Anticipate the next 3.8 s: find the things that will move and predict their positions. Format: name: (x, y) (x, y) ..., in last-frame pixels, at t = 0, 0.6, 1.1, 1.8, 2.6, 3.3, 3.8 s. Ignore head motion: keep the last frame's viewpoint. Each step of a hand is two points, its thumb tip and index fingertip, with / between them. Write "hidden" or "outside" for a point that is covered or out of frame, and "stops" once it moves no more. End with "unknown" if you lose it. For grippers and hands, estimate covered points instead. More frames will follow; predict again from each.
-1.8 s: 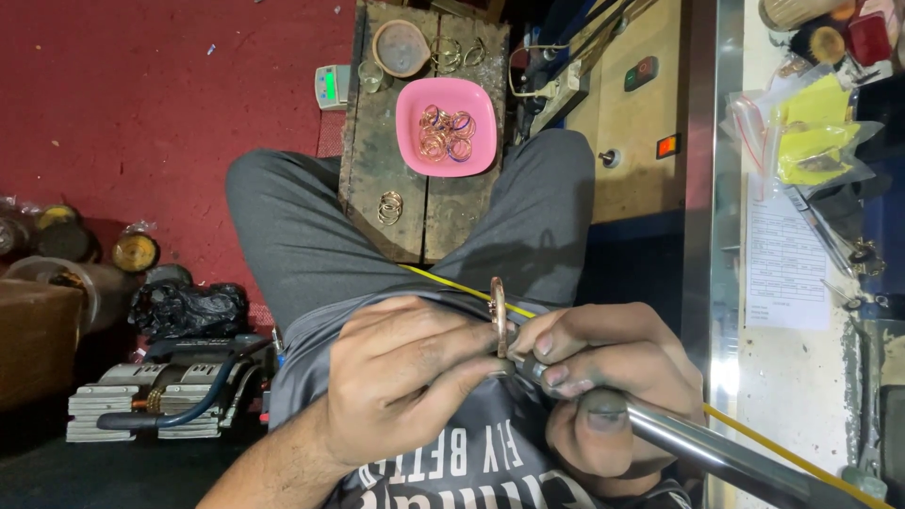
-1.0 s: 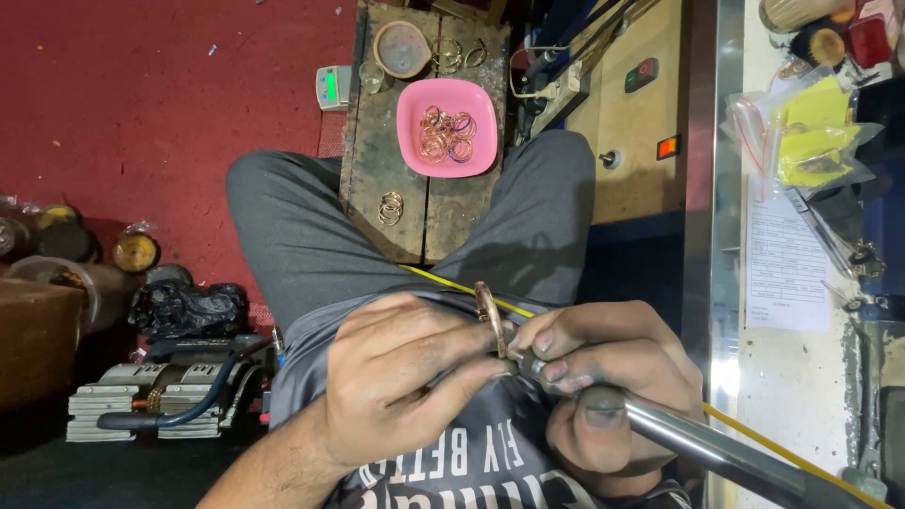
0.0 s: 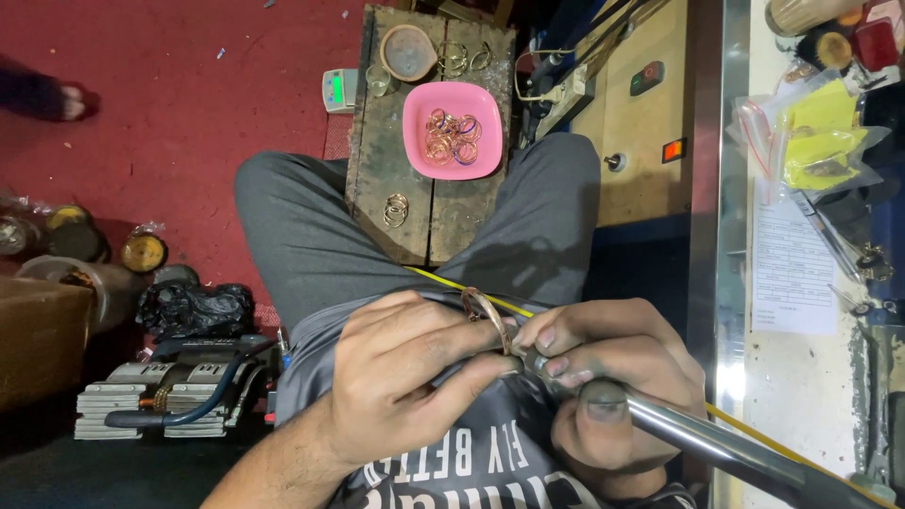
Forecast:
rose-gold bangle: (488, 317) (485, 316) (491, 318) (493, 310) (495, 312) (528, 291) (509, 306)
metal rotary tool handpiece: (667, 424) (665, 418) (680, 420) (676, 421) (688, 447) (737, 463) (726, 462)
left hand: (513, 365)/(501, 336) (512, 362)/(500, 334) (519, 356)/(503, 331) (512, 346)/(503, 322) (510, 347)/(502, 316) (539, 326)/(533, 304) (533, 337)/(520, 324)
right hand: (605, 393)/(563, 370) (602, 386)/(559, 364) (605, 381)/(561, 365) (608, 390)/(557, 362) (622, 412)/(564, 376) (659, 412)/(607, 378) (643, 412)/(591, 385)

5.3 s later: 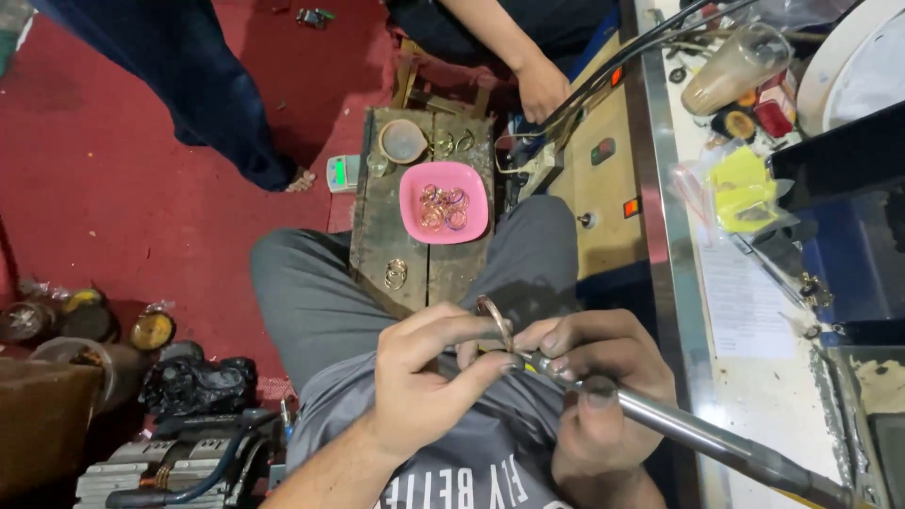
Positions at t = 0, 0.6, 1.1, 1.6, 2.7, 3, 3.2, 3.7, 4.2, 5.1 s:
rose-gold bangle: (496, 321) (493, 331) (488, 334) (485, 334) (482, 336) (482, 334) (482, 335) (482, 334) (487, 332) (495, 331)
metal rotary tool handpiece: (656, 414) (653, 415) (646, 413) (639, 413) (636, 412) (638, 412) (639, 412) (641, 412) stops
left hand: (514, 351)/(502, 333) (519, 367)/(505, 347) (518, 361)/(499, 352) (512, 357)/(497, 352) (508, 357)/(495, 353) (508, 359)/(496, 352) (507, 359)/(495, 352) (511, 365)/(499, 355) stops
right hand: (594, 375)/(563, 377) (592, 382)/(562, 376) (587, 383)/(557, 374) (579, 380)/(553, 371) (573, 372)/(546, 368) (578, 376)/(551, 371) (578, 374)/(547, 371) (584, 377)/(553, 371) stops

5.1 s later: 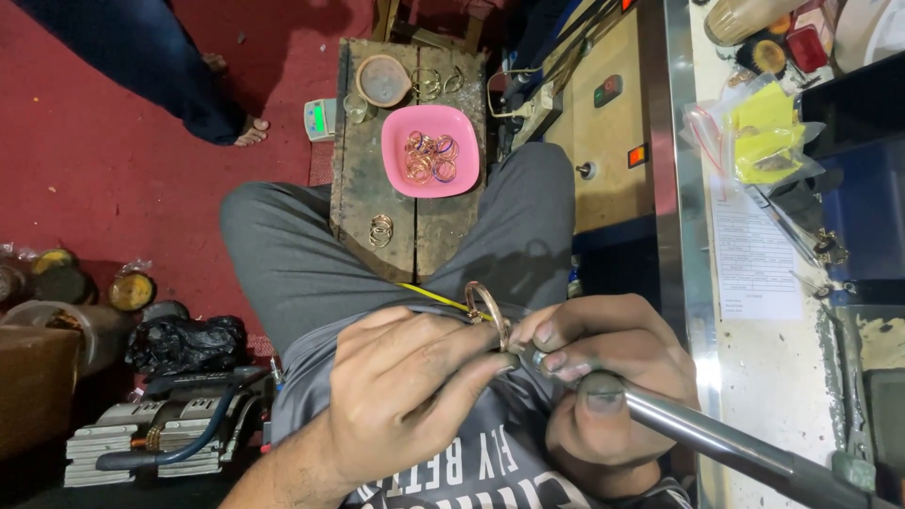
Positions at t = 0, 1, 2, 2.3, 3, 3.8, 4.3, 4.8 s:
rose-gold bangle: (488, 312) (501, 310) (461, 267) (465, 260) (466, 267) (479, 276) (459, 322) (457, 325)
metal rotary tool handpiece: (666, 416) (675, 415) (642, 381) (642, 386) (650, 402) (686, 437) (651, 466) (644, 459)
left hand: (509, 359)/(498, 340) (515, 353)/(500, 337) (472, 307)/(464, 275) (469, 302)/(460, 269) (474, 310)/(464, 290) (510, 320)/(490, 301) (498, 359)/(476, 340) (504, 358)/(468, 348)
right hand: (598, 383)/(560, 365) (605, 375)/(558, 360) (623, 360)/(561, 321) (623, 360)/(570, 327) (637, 400)/(554, 327) (645, 417)/(582, 370) (604, 434)/(564, 390) (580, 427)/(554, 390)

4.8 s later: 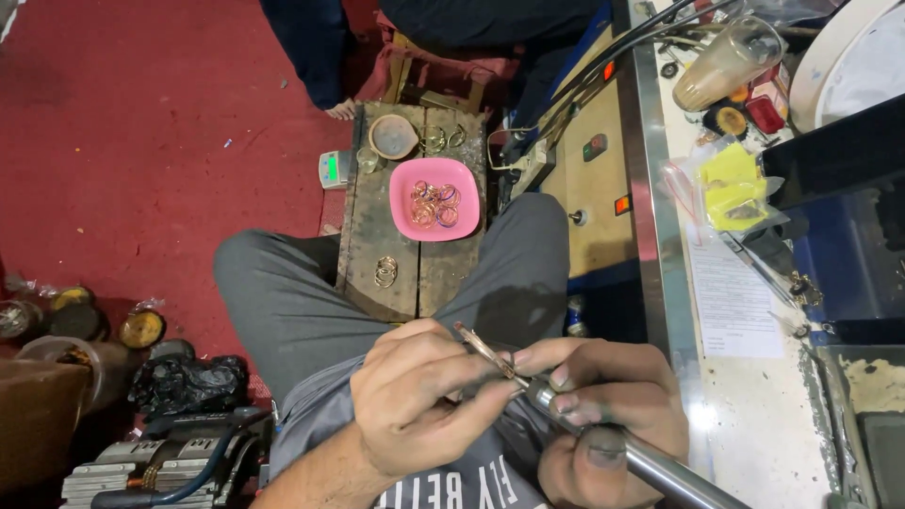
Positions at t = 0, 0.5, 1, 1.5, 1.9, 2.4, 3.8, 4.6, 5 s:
right hand: (595, 432)/(570, 406) (584, 411)/(566, 401) (602, 421)/(567, 398) (604, 424)/(567, 407) (606, 415)/(564, 399) (603, 421)/(567, 402) (591, 417)/(555, 402) stops

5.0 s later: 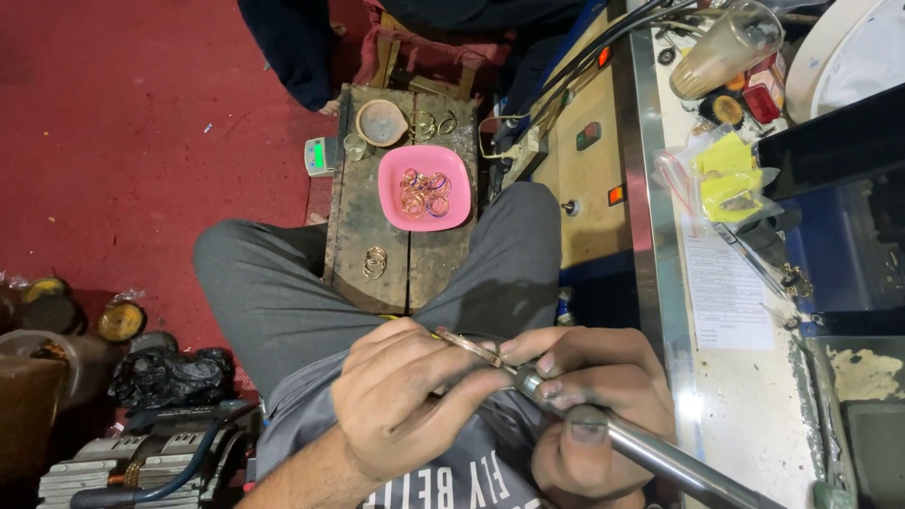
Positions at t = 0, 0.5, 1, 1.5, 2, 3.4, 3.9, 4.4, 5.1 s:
rose-gold bangle: (467, 346) (474, 343) (477, 338) (480, 333) (481, 335) (464, 342) stops
right hand: (591, 414)/(551, 392) (590, 416)/(551, 391) (585, 417)/(547, 395) (592, 412)/(557, 396) (588, 403)/(554, 390) (576, 402)/(545, 385) (577, 403)/(548, 382) (577, 403)/(544, 385) (586, 403)/(553, 389)

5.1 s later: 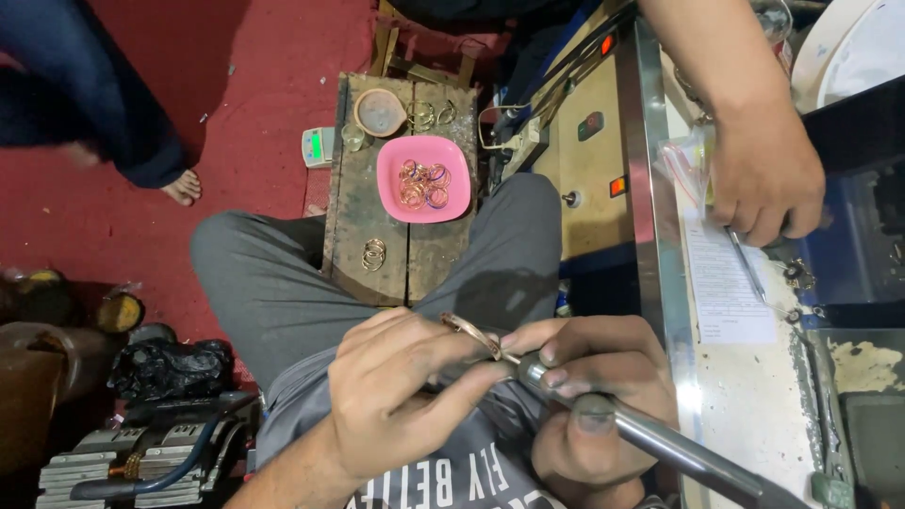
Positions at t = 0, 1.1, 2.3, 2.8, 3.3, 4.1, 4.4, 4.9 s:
rose-gold bangle: (472, 335) (463, 296) (470, 290) (475, 287) (484, 287) (486, 291) stops
metal rotary tool handpiece: (651, 436) (601, 394) (636, 346) (627, 366) (647, 378) (642, 390) stops
left hand: (512, 369)/(487, 350) (447, 338)/(462, 317) (493, 335)/(461, 300) (490, 326)/(458, 263) (498, 326)/(478, 292) (498, 327)/(486, 306) (496, 326)/(486, 308) (497, 327)/(488, 316)
right hand: (591, 399)/(557, 385) (525, 344)/(562, 307) (675, 366)/(627, 313) (587, 333)/(622, 302) (607, 376)/(564, 342) (581, 356)/(556, 350) (570, 351)/(552, 349) (578, 355)/(557, 352)

